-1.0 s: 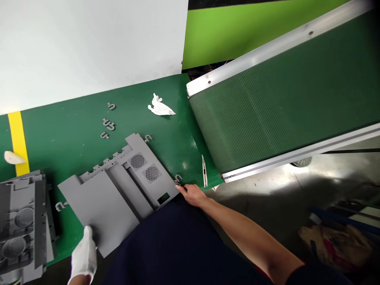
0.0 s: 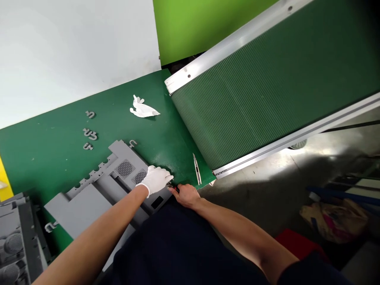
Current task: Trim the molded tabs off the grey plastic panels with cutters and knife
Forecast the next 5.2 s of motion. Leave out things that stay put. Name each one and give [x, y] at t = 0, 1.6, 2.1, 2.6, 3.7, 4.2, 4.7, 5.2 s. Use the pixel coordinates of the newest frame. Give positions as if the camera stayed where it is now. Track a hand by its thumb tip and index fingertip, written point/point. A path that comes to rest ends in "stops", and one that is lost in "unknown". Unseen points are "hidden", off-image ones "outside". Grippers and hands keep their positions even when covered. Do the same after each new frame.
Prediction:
grey plastic panel with speaker grilles: [107, 204] [100, 199] stops
red and black cutters: [173, 186] hidden hidden [147, 168] [137, 156] [137, 155] [135, 154] [139, 154]
grey hook-shaped plastic tab: [171, 178] [95, 131] stops
left hand: [173, 175]/[167, 180] [129, 152]/[127, 145] [138, 143]/[131, 144] [128, 141]/[132, 147] [129, 138]/[133, 145] [128, 137]/[132, 146] unknown

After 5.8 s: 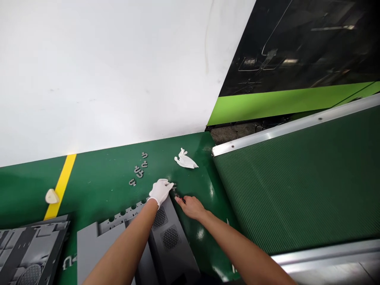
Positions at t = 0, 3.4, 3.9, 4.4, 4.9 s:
red and black cutters: [178, 197] [182, 208] [176, 205] [175, 204] [175, 201]
grey hook-shaped plastic tab: [174, 187] [133, 175] stops
grey hook-shaped plastic tab: [68, 262] [198, 243] hidden hidden hidden
left hand: [173, 184]/[172, 188] [180, 187]/[176, 191] [182, 188]/[173, 194] stops
right hand: [176, 199]/[183, 207] [181, 208]/[186, 214] [175, 205]/[180, 212] [171, 203]/[178, 209] [171, 201]/[179, 210]

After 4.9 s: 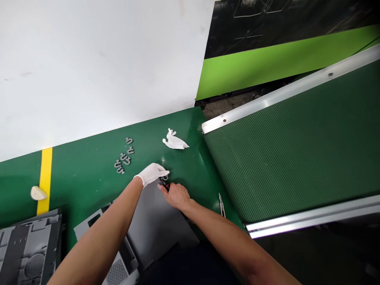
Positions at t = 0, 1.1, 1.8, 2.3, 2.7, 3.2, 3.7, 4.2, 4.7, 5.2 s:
red and black cutters: [165, 184] [166, 182] [167, 182] [168, 181] [197, 193] [208, 236] [198, 227] [195, 224] [197, 222] [196, 220]
grey hook-shaped plastic tab: hidden [191, 219] [191, 219] [191, 219] [191, 219] [191, 219] [195, 213] stops
grey hook-shaped plastic tab: [165, 177] [166, 176] [167, 177] [166, 172] [113, 169] [111, 175] stops
left hand: [171, 173]/[164, 179] [173, 174]/[167, 178] [173, 174]/[167, 178] [171, 168]/[166, 173] [115, 159]/[117, 160] [196, 212]/[194, 212] [198, 211]/[192, 215] stops
right hand: [159, 185]/[170, 191] [163, 183]/[171, 190] [161, 183]/[171, 190] [164, 183]/[174, 189] [192, 201]/[193, 203] [211, 260]/[202, 242] [203, 244]/[200, 231] [201, 238]/[198, 230] [195, 227]/[196, 229] [194, 223]/[198, 226]

